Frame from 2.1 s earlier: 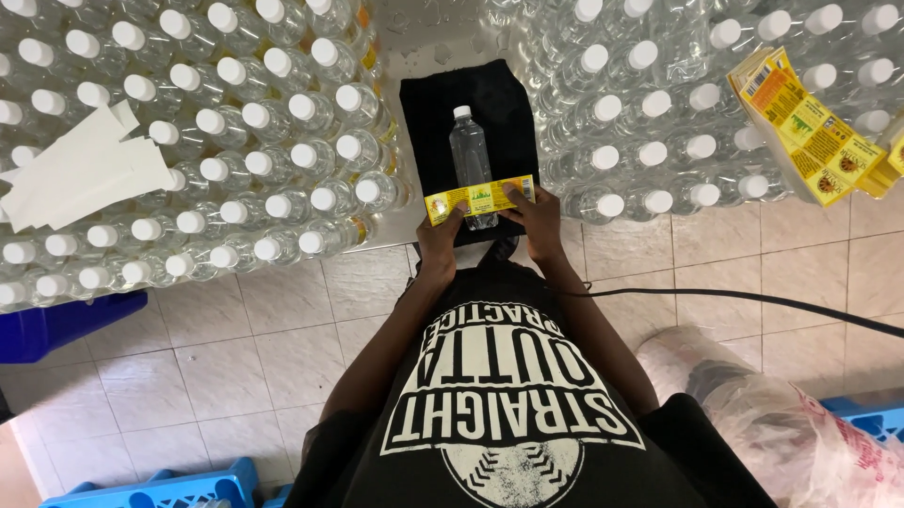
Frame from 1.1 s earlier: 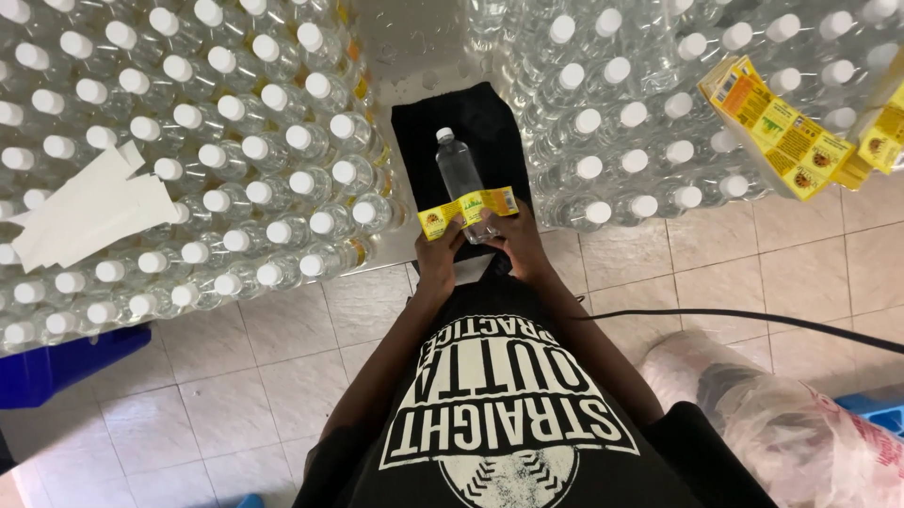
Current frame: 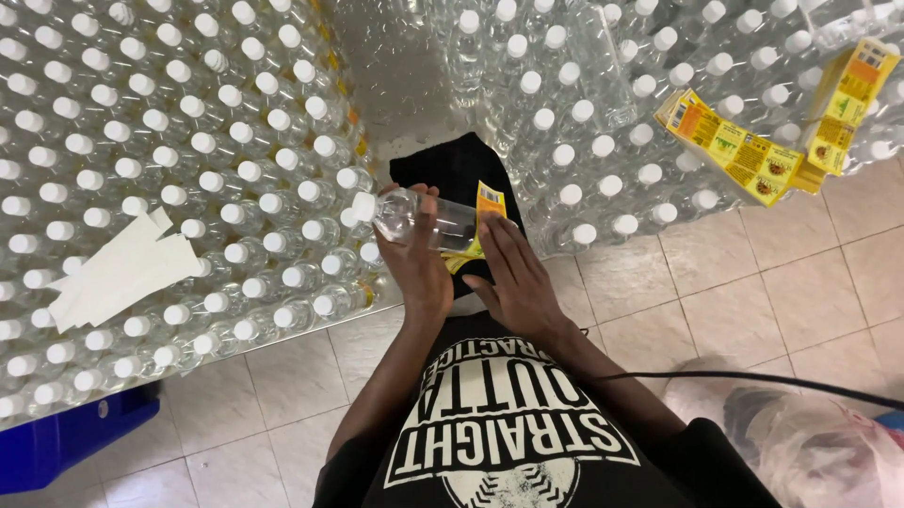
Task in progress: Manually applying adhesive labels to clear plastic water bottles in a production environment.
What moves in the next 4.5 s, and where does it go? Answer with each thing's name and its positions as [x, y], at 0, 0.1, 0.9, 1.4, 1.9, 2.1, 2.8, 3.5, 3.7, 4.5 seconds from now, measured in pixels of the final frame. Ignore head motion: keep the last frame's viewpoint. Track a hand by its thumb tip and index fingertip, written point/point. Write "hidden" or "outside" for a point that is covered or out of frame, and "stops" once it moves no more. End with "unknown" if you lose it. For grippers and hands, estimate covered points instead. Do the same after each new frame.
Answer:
clear water bottle with white cap: [428, 222] [426, 223] [480, 250] [516, 256] [468, 306] [445, 298] [383, 293] [373, 289] stops
yellow adhesive label: [480, 226] [475, 227] [417, 261] [469, 245] [441, 290] [429, 293] hidden hidden hidden hidden
left hand: [431, 199]/[395, 185] [432, 202]/[394, 185] [521, 267]/[482, 200] [481, 264]/[465, 235] [473, 301]/[449, 271] [449, 319]/[418, 287] [398, 313]/[403, 302] [457, 296]/[466, 284] [472, 300]/[479, 293] [438, 313]/[449, 304]
right hand: [458, 277]/[475, 226] [454, 276]/[475, 218] [491, 260]/[500, 219] [478, 279]/[511, 227] [463, 330]/[459, 283] [445, 322]/[446, 279] [402, 311]/[407, 277] [521, 188]/[525, 169] [468, 103]/[489, 59] [473, 128]/[529, 97]

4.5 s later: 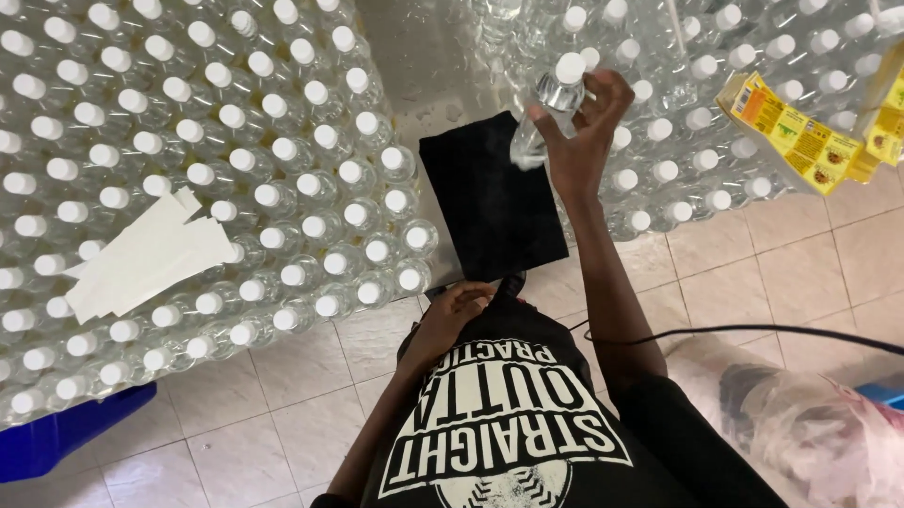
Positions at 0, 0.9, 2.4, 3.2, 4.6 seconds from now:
clear water bottle with white cap: [548, 116] [502, 211] stops
yellow adhesive label: hidden [507, 284] [610, 226] [549, 220] [514, 258]
white label backing strip: hidden hidden [606, 223] [534, 199] [500, 279]
left hand: [485, 301]/[494, 292] [492, 273]/[483, 254] [586, 219]/[579, 199] [515, 185]/[499, 165] [492, 263]/[511, 244]
right hand: [534, 107]/[600, 75] [494, 188]/[509, 158] [591, 226]/[611, 193] [589, 267]/[584, 250] [507, 270]/[497, 261]

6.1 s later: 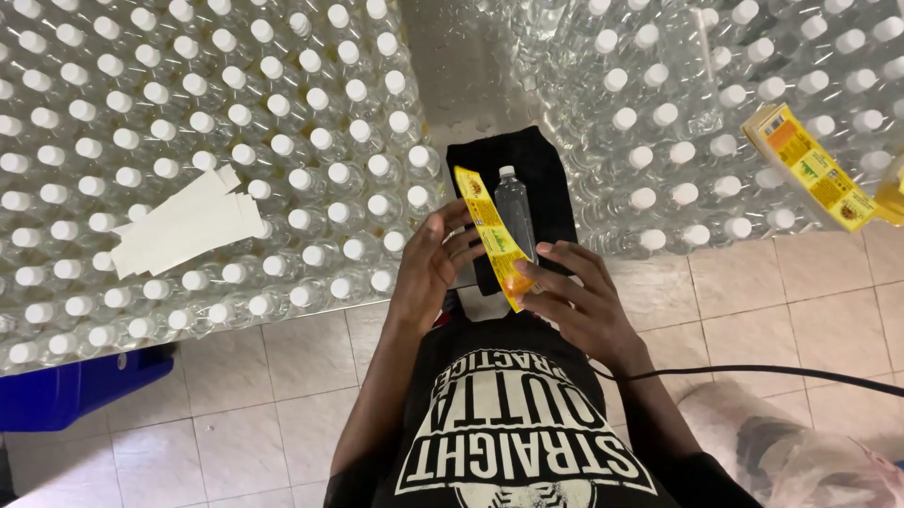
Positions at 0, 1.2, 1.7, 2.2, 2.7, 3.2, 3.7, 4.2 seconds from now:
clear water bottle with white cap: [516, 219] [516, 219] [516, 219] [516, 219] [516, 219] [527, 206] [512, 205] [560, 226]
yellow adhesive label: [493, 237] [524, 239] [519, 248] [518, 250] [518, 248] [538, 245] [553, 219] [576, 278]
left hand: [434, 217]/[464, 199] [504, 234]/[497, 238] [502, 241]/[494, 250] [501, 244]/[492, 251] [504, 244]/[495, 252] [515, 239]/[493, 222] [541, 190]/[489, 171] [603, 233]/[560, 191]
right hand: [533, 290]/[514, 301] [551, 239]/[547, 242] [541, 245]/[542, 249] [541, 245]/[542, 249] [535, 246]/[537, 254] [556, 251]/[570, 227] [578, 243]/[614, 205] [591, 274]/[576, 229]

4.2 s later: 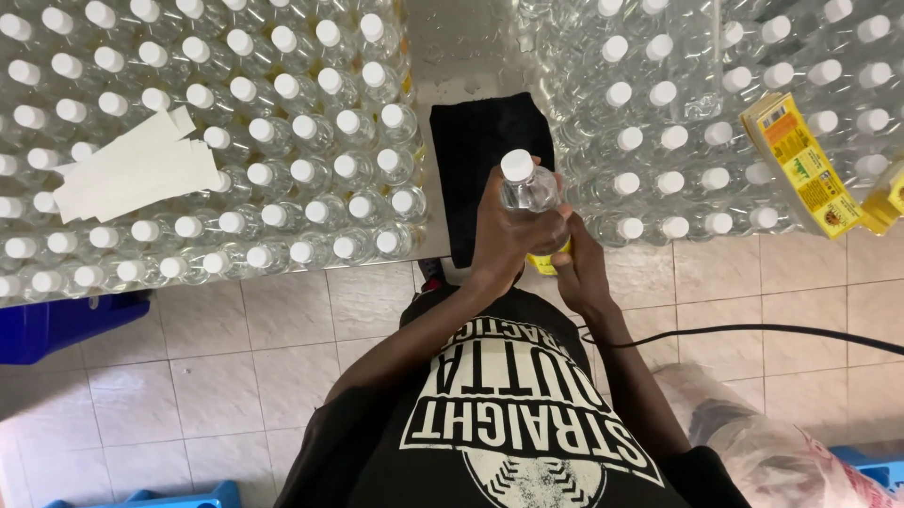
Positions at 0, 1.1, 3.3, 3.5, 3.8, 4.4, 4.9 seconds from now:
clear water bottle with white cap: [533, 202] [674, 284] outside stops
clear water bottle with white cap: hidden hidden hidden hidden hidden [517, 180] [494, 200]
yellow adhesive label: [548, 257] [604, 239] outside stops
left hand: [574, 214]/[536, 165] [644, 243]/[649, 214] [510, 252]/[500, 200] [508, 253]/[498, 203] [504, 251]/[495, 204] [541, 209]/[493, 166] [523, 198]/[491, 180]
right hand: [559, 256]/[552, 206] [633, 303]/[677, 256] unknown

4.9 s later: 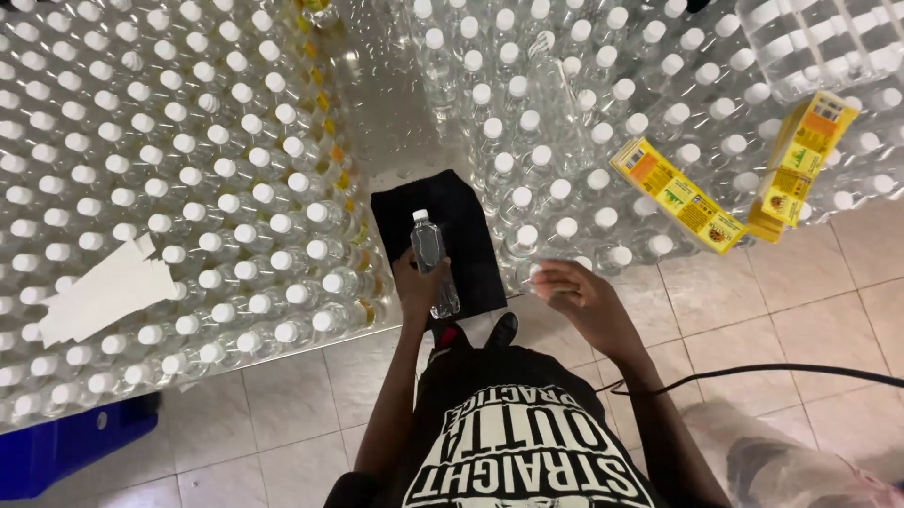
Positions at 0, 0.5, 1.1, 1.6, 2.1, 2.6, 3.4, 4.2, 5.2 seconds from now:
yellow adhesive label: hidden hidden [675, 183] [614, 213] [451, 298] [439, 308] [431, 314] [424, 305] [399, 339]
white label backing strip: hidden hidden hidden [614, 213] [451, 298] [439, 308] [429, 310] [421, 305] [380, 293]
left hand: [454, 258]/[427, 247] [458, 252]/[421, 245] [450, 268]/[417, 258] [453, 296]/[433, 261] [413, 286]/[411, 266] [420, 311]/[417, 293] [396, 298]/[398, 284] [399, 339]/[399, 297] [363, 280]/[398, 288]
right hand: [543, 297]/[540, 260] [637, 291]/[638, 266] [674, 215]/[676, 200] [642, 246]/[641, 232] [492, 307]/[487, 288] [422, 323]/[440, 289] [448, 302]/[450, 298] [453, 307]/[450, 303] [436, 325]/[431, 317]

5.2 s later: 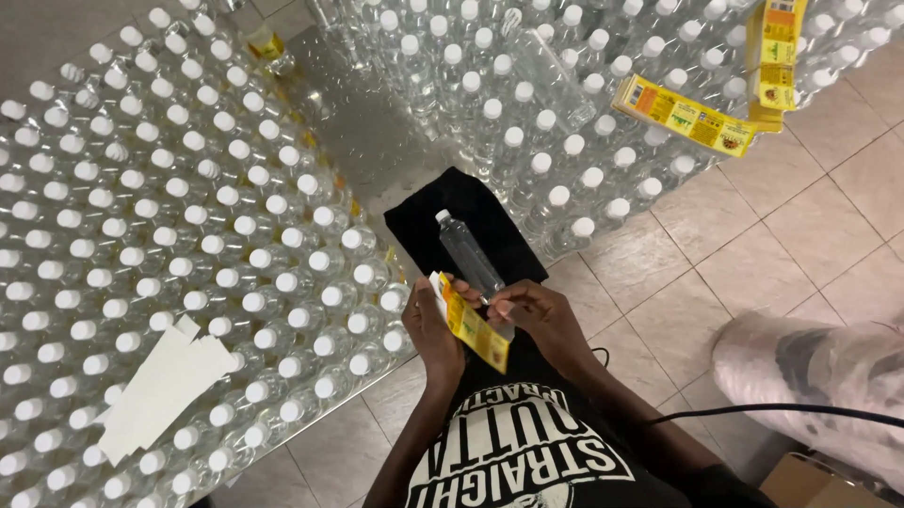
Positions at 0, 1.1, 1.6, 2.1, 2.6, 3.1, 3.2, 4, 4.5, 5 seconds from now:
yellow adhesive label: [472, 326] [473, 344] [482, 302] [495, 237] [464, 235] [443, 293] [437, 293] [503, 236] [459, 309] [491, 270]
white label backing strip: [438, 289] hidden hidden hidden [451, 241] [396, 306] [358, 318] [138, 411] [155, 395] [155, 395]
left hand: [419, 281]/[453, 280] [400, 331]/[426, 322] unknown

